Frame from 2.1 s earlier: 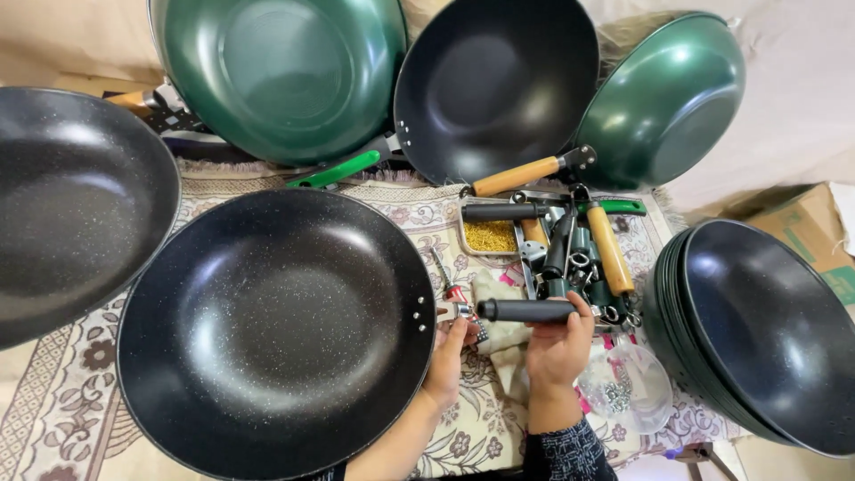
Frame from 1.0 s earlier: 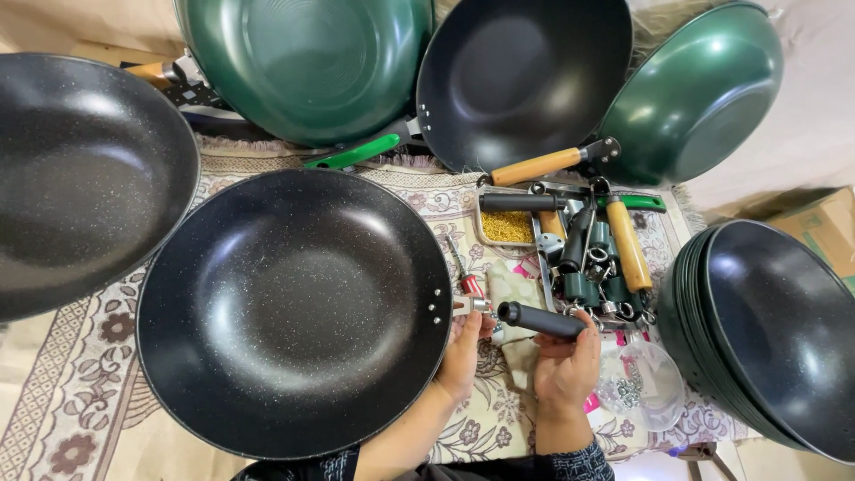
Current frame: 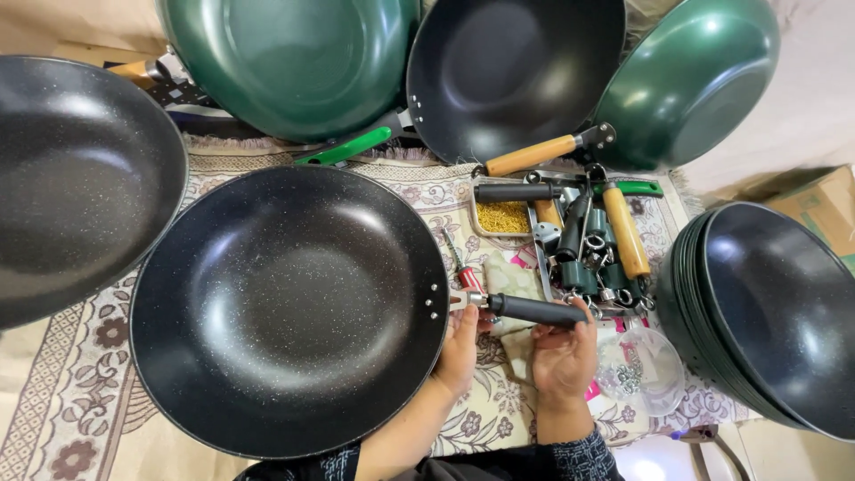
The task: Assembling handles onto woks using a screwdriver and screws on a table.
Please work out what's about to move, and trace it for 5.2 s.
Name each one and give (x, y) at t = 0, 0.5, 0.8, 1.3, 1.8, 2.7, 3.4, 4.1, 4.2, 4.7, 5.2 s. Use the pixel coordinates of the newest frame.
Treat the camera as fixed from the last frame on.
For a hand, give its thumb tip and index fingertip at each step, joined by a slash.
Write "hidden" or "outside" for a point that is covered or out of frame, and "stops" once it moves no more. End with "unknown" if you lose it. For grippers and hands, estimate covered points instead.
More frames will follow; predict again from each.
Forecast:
left hand: (473, 309)/(474, 289) (469, 310)/(481, 307) (469, 309)/(482, 309) (469, 311)/(473, 301) (469, 311)/(482, 304) (463, 305)/(482, 314) (460, 306)/(483, 313) (461, 307)/(469, 297) (462, 307)/(473, 296) (466, 308)/(483, 311) (464, 303)/(482, 307)
right hand: (579, 323)/(577, 299) (583, 319)/(580, 299) (584, 317)/(578, 300) (587, 317)/(573, 301) (582, 316)/(571, 305) (589, 320)/(586, 302) (595, 324)/(590, 306) (587, 317)/(579, 303) (586, 316)/(575, 305) (584, 319)/(571, 304) (558, 321)/(579, 298)

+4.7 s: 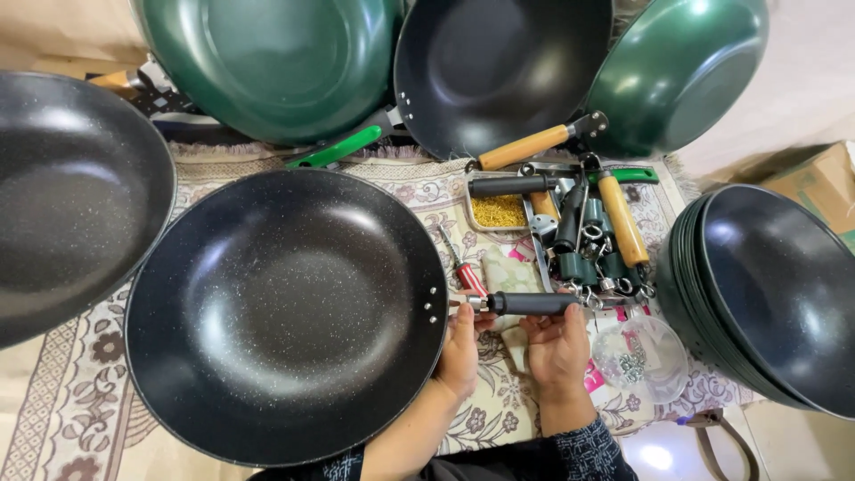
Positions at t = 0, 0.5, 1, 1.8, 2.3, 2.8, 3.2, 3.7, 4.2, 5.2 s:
black speckled wok with metal handle bracket: (286, 317) (286, 318) (285, 318) (272, 298) (277, 283) (296, 274) (300, 267) (309, 260) (312, 259) (317, 256)
dark gray handle grip with metal collar: (533, 303) (527, 303) (524, 307) (506, 317) (513, 320) (514, 319) (509, 316) stops
left hand: (462, 303)/(480, 305) (459, 299)/(478, 301) (483, 309)/(479, 286) (543, 332)/(542, 309) (542, 334)/(546, 312) (544, 331)/(547, 313) (538, 327)/(542, 308) stops
right hand: (581, 307)/(567, 293) (555, 311)/(574, 287) (572, 317)/(574, 289) (543, 331)/(552, 311) (599, 328)/(566, 292) (582, 406)/(589, 378) (557, 375)/(564, 355) (657, 334)/(660, 323) (612, 348)/(615, 327) (618, 327)/(614, 317)

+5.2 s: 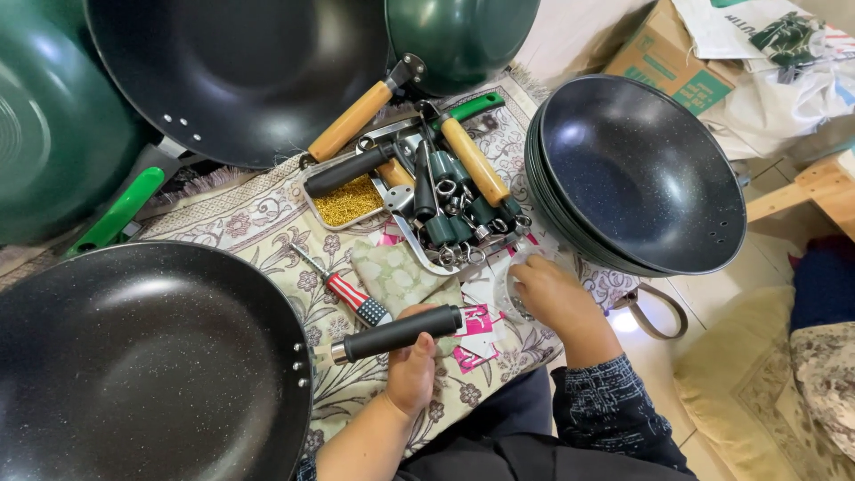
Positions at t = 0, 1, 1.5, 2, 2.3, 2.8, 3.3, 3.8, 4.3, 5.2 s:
black speckled wok with metal handle bracket: (127, 385) (126, 390) (125, 394) (116, 422) (125, 432) (118, 425) (109, 423) (113, 422) (115, 420) (115, 408)
dark gray handle grip with metal collar: (398, 333) (402, 334) (402, 333) (413, 331) stops
left hand: (428, 336)/(433, 308) (431, 337)/(435, 309) (432, 337)/(434, 309) (440, 334)/(442, 309) (443, 334)/(444, 311) (450, 340)/(443, 306) stops
right hand: (519, 284)/(514, 274) (523, 291)/(521, 284) (532, 275)/(530, 266) (491, 323)/(483, 302) (466, 342)/(456, 310) (465, 344)/(458, 314) (483, 313)/(477, 286) (443, 270)/(434, 248) (412, 301)/(407, 270) (508, 224)/(502, 199)

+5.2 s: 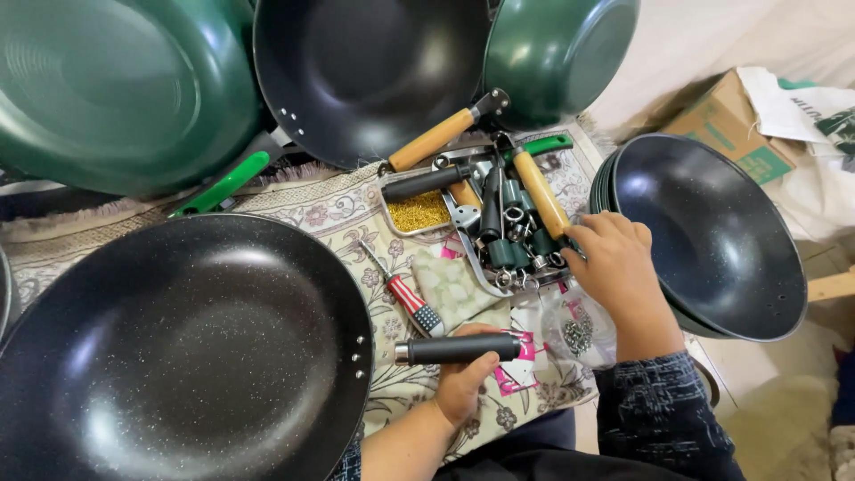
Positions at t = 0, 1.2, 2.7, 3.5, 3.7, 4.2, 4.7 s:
black speckled wok with metal handle bracket: (183, 363) (188, 358) (190, 362) (185, 374) (203, 382) (192, 388) (184, 384)
dark gray handle grip with metal collar: (460, 349) (461, 349) (465, 347) (466, 347) (470, 347) (426, 353) (465, 346)
left hand: (493, 362)/(492, 333) (495, 360)/(495, 332) (501, 357)/(502, 332) (499, 359)/(497, 332) (506, 360)/(502, 330) (495, 331)/(485, 316) (492, 354)/(494, 330)
right hand: (569, 254)/(568, 230) (539, 303)/(538, 278) (484, 345)/(482, 324) (527, 347)/(518, 326) (531, 347)/(530, 332) (451, 368)/(441, 346) (538, 365)/(535, 349)

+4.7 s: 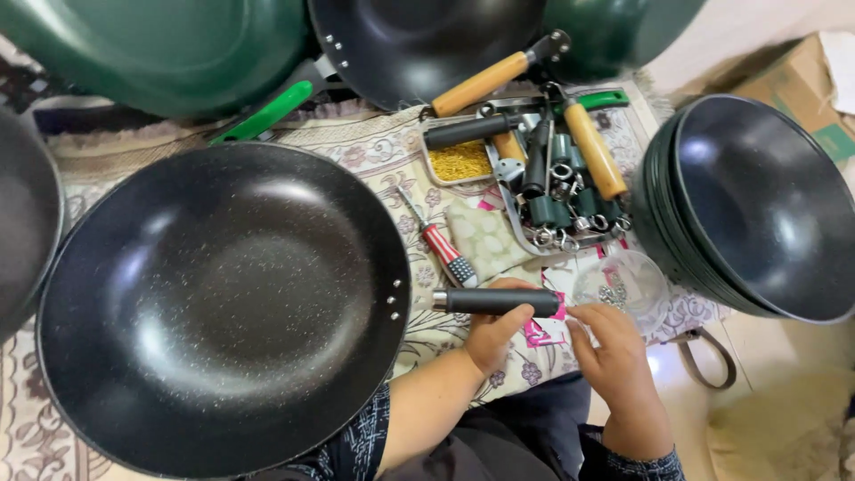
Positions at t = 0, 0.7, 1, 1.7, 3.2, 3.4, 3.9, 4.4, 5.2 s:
black speckled wok with metal handle bracket: (223, 310) (223, 302) (225, 315) (215, 308) (220, 300) (227, 295) (228, 294) (228, 292) (236, 287)
dark green end cap with long eye bolt: hidden hidden hidden hidden (668, 351) (677, 364) (692, 361) (692, 357) (676, 346)
left hand: (525, 312)/(530, 289) (520, 312)/(526, 288) (519, 310)/(523, 287) (529, 323)/(531, 292) (532, 321)/(532, 292) (535, 321)/(534, 292) (534, 322)/(534, 292) (537, 324)/(536, 294) (545, 320)/(537, 293)
right hand: (571, 328)/(570, 312) (557, 330)/(562, 302) (540, 324)/(548, 285) (579, 298)/(578, 270) (659, 368)/(683, 333) (668, 380)/(690, 347) (698, 382)/(707, 349) (710, 374)/(710, 347) (700, 358)/(704, 337)

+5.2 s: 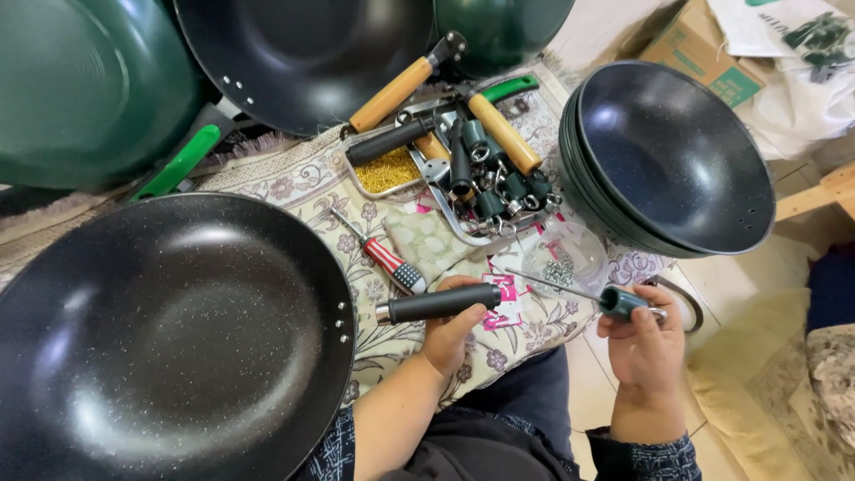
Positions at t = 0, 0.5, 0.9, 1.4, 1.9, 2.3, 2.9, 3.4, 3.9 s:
dark green end cap with long eye bolt: (621, 303) (630, 307) (615, 303) (561, 291) (519, 290) stops
right hand: (643, 310)/(644, 289) (655, 314)/(660, 297) (644, 305)/(643, 287) (583, 290)/(582, 269) (529, 296)/(534, 263) (520, 311)/(539, 261) (513, 315)/(525, 283) (523, 306)/(536, 269) (524, 295)/(526, 276)

